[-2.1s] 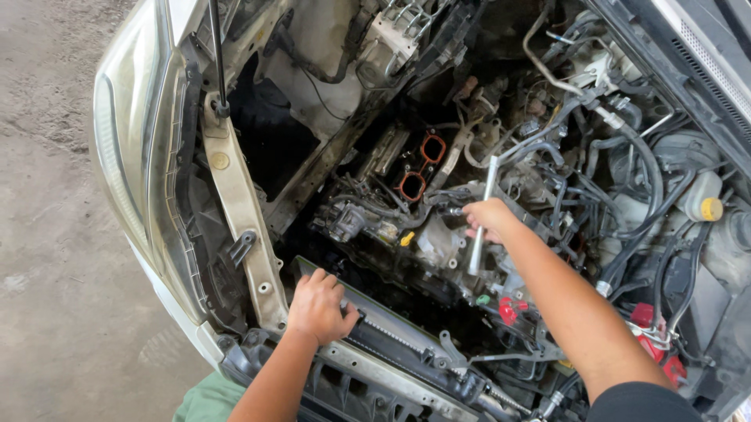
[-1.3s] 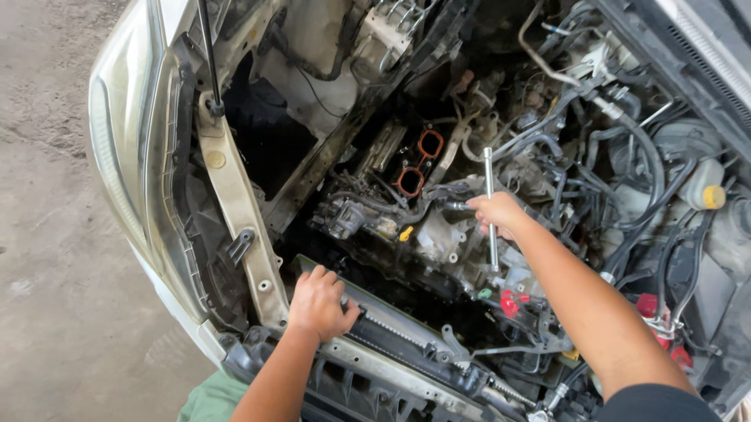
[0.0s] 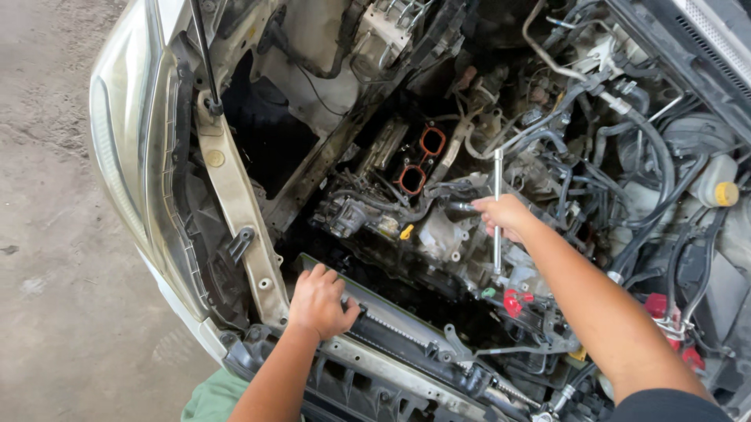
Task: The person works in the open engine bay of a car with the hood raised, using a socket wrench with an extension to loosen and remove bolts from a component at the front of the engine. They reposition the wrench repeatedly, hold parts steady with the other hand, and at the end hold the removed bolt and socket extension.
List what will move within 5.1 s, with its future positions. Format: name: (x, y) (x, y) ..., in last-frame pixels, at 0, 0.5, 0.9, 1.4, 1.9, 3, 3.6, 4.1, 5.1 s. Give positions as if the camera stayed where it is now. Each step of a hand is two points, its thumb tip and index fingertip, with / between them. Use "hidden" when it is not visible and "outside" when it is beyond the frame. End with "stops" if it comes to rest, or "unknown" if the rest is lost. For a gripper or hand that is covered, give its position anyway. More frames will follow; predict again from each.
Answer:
chrome T-handle socket wrench: (496, 211) (483, 201) (484, 202) (489, 206) (481, 195) (531, 248) (518, 232) (509, 232) (518, 223)
right hand: (476, 204)/(470, 206) (465, 200)/(466, 201) (482, 212)/(465, 201) (476, 198)/(469, 200) (463, 200)/(466, 202) (518, 232)/(506, 227) (503, 221)/(499, 221) (498, 221)/(495, 227) (504, 215)/(510, 226)

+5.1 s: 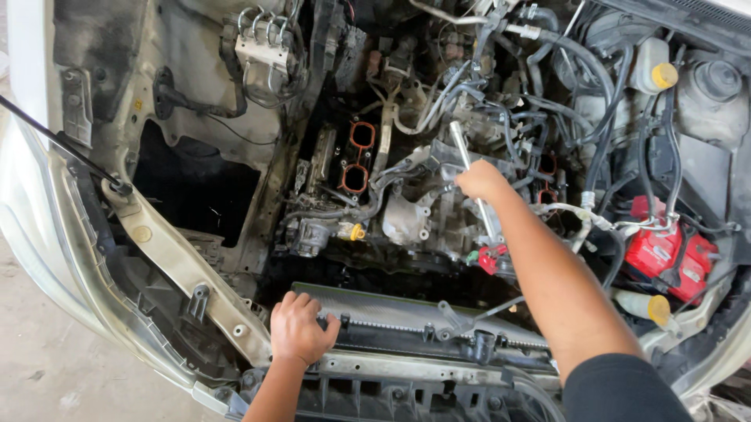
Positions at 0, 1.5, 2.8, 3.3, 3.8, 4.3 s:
chrome T-handle socket wrench: (474, 182) (473, 186) (474, 189) (458, 179) (478, 188) (466, 188)
right hand: (458, 179)/(468, 187) (450, 181)/(454, 188) (454, 179)/(456, 183) (453, 189)/(454, 189) (459, 187)/(461, 189) (451, 180)/(451, 184)

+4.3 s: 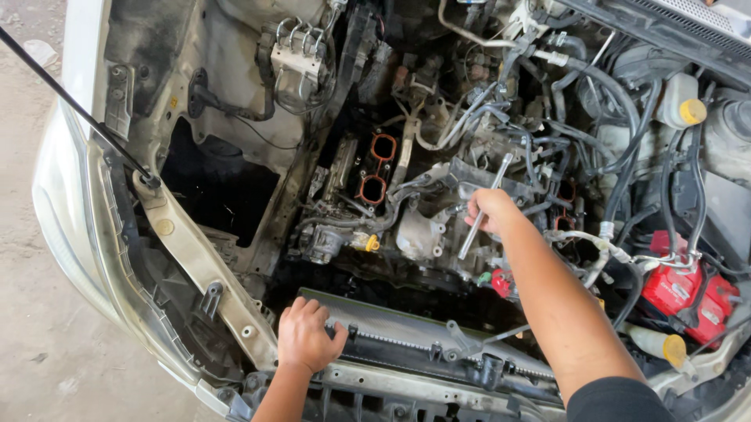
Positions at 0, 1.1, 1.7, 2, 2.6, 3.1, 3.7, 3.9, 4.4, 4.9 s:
chrome T-handle socket wrench: (483, 207) (487, 205) (485, 207) (492, 193) (490, 206) (482, 199) (489, 202) (497, 204) (491, 203) (488, 199)
right hand: (468, 199)/(469, 203) (466, 199)/(470, 204) (480, 215)/(469, 208) (476, 200)/(477, 202) (472, 200)/(472, 202) (464, 196)/(462, 197) (481, 211)/(468, 205) (476, 199)/(477, 203) (471, 197)/(473, 201) (479, 207)/(472, 203)

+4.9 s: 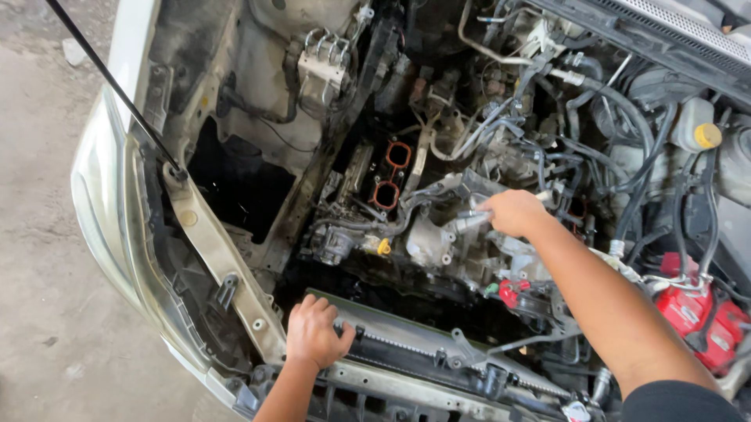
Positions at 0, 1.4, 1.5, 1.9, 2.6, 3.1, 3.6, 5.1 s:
chrome T-handle socket wrench: (500, 211) (485, 209) (490, 208) (510, 212) (482, 223) (465, 206) stops
right hand: (491, 219)/(483, 215) (477, 217)/(478, 215) (477, 217)/(479, 214) (492, 210)/(492, 211) (463, 216)/(462, 219) (449, 199)/(449, 205) (458, 208)/(444, 207) (458, 210)/(442, 209)

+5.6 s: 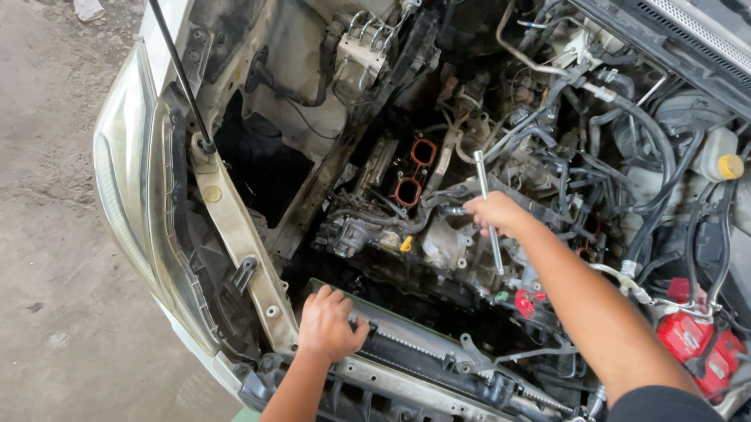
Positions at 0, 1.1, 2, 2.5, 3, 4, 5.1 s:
right hand: (469, 207)/(465, 209) (464, 213)/(462, 212) (464, 203)/(468, 210) (471, 216)/(455, 211) (471, 208)/(481, 216) (473, 216)/(460, 215) (465, 214)/(462, 213)

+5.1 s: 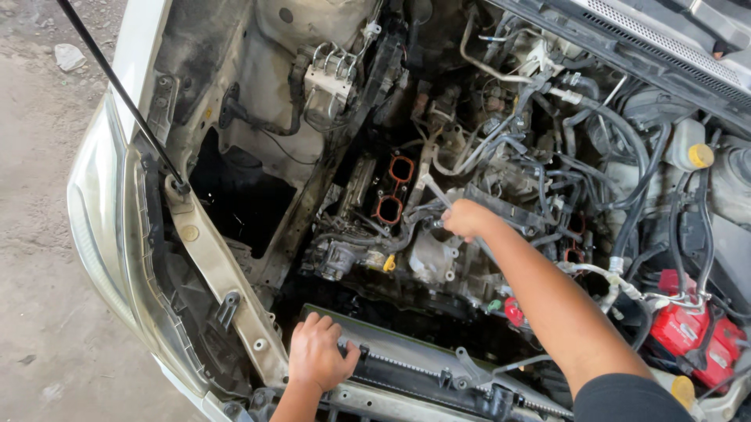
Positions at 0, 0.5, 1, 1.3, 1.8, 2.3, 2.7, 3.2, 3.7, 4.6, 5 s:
chrome T-handle socket wrench: (460, 217) (471, 217) (471, 221) (462, 228) (461, 330) (444, 316) (427, 315) (432, 319) (435, 319) (429, 313) (433, 324)
left hand: (351, 342)/(336, 345) (351, 341)/(337, 342) (352, 342)/(338, 343) (350, 342)/(337, 343) (351, 341)/(339, 340) (350, 337)/(338, 336) (350, 340)/(339, 337) (350, 342)/(341, 340) (348, 343)/(336, 337) (442, 306)/(437, 321) (445, 313)/(452, 329)
right hand: (448, 226)/(446, 225) (464, 224)/(448, 220) (448, 217)/(455, 222) (444, 224)/(443, 229) (470, 314)/(468, 310) (454, 298)/(451, 298) (444, 302)/(435, 309) (455, 327)/(438, 320) (456, 316)/(436, 304) (443, 315)/(435, 317) (424, 316)/(458, 342)

